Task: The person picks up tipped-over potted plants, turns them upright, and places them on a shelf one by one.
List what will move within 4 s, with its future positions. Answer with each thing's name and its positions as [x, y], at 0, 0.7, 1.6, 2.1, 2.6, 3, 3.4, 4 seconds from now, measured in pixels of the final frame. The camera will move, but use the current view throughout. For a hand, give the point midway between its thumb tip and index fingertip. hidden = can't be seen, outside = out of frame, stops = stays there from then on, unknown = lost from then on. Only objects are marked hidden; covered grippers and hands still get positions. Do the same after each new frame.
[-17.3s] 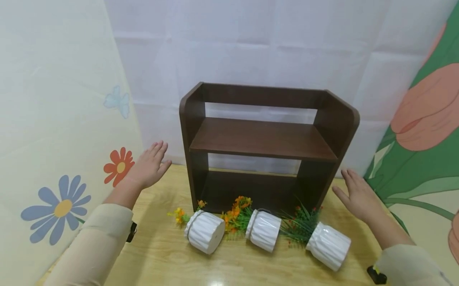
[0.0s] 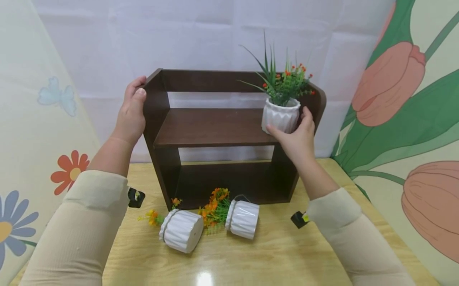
right hand: [279, 115] [275, 133] [256, 163] [246, 179] [238, 194] [234, 204] [231, 209] [227, 214]

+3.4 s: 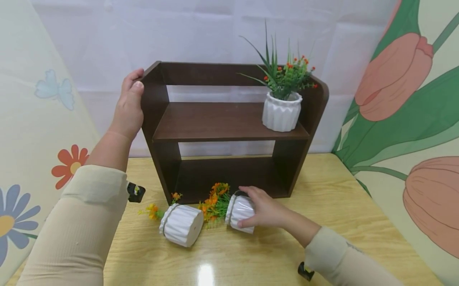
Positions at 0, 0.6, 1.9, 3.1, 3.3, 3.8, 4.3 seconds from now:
white pot with yellow and orange flowers: [233, 211] [233, 211] [234, 210] [243, 206] [245, 206] [251, 207] [254, 208]
right hand: [230, 205] [227, 209] [227, 210] [242, 210] [244, 211] [249, 212] [252, 213]

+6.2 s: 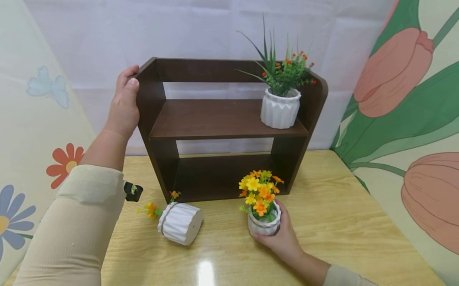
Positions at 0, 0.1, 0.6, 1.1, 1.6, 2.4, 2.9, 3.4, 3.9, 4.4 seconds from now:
white pot with yellow and orange flowers: [263, 211] [263, 211] [263, 211] [263, 213] [262, 213] [258, 196] [257, 181] [254, 165] [249, 146] [245, 130]
right hand: [258, 217] [258, 217] [257, 218] [255, 219] [255, 218] [251, 201] [250, 188] [247, 172] [242, 154] [237, 138]

